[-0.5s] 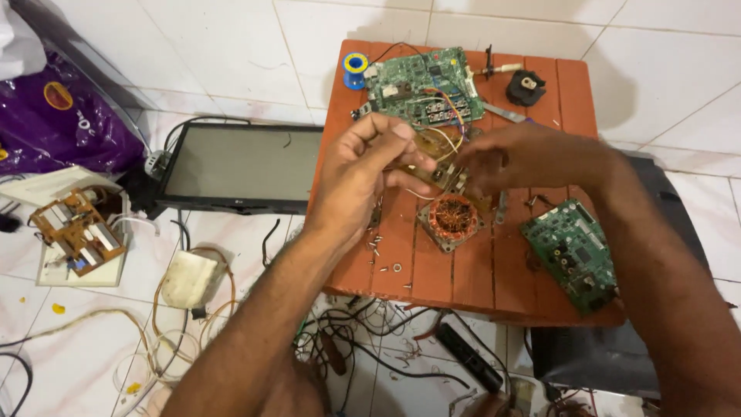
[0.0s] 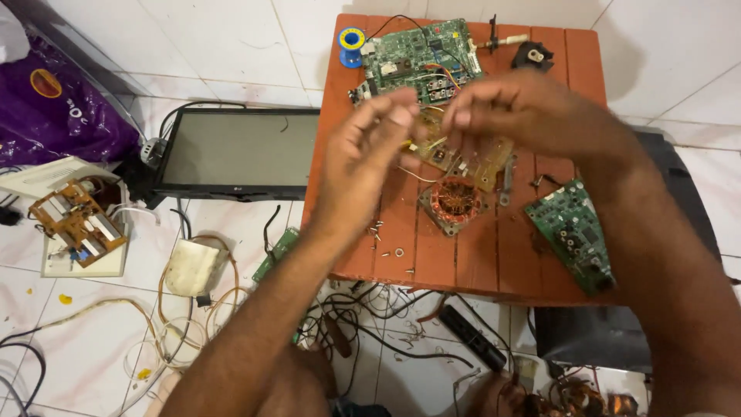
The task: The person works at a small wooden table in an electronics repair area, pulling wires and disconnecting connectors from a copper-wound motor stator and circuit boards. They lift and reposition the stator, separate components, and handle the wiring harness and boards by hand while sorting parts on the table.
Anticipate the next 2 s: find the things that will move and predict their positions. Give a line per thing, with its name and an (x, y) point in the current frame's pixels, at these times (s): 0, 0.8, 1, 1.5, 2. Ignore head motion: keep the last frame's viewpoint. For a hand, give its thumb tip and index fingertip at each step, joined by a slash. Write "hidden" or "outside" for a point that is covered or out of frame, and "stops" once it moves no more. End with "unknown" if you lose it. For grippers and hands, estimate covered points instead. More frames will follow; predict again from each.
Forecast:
thin copper wire strand: (431, 112) (457, 116) (473, 131) (453, 134) (462, 140)
left hand: (412, 132)/(415, 95) (450, 220)/(459, 200) (451, 221)/(463, 204) (468, 215)/(464, 211) (457, 202)/(457, 201)
right hand: (463, 121)/(448, 133) (469, 18)/(459, 42) (483, 21)/(480, 39) (456, 111)/(443, 118) (472, 112)/(460, 116)

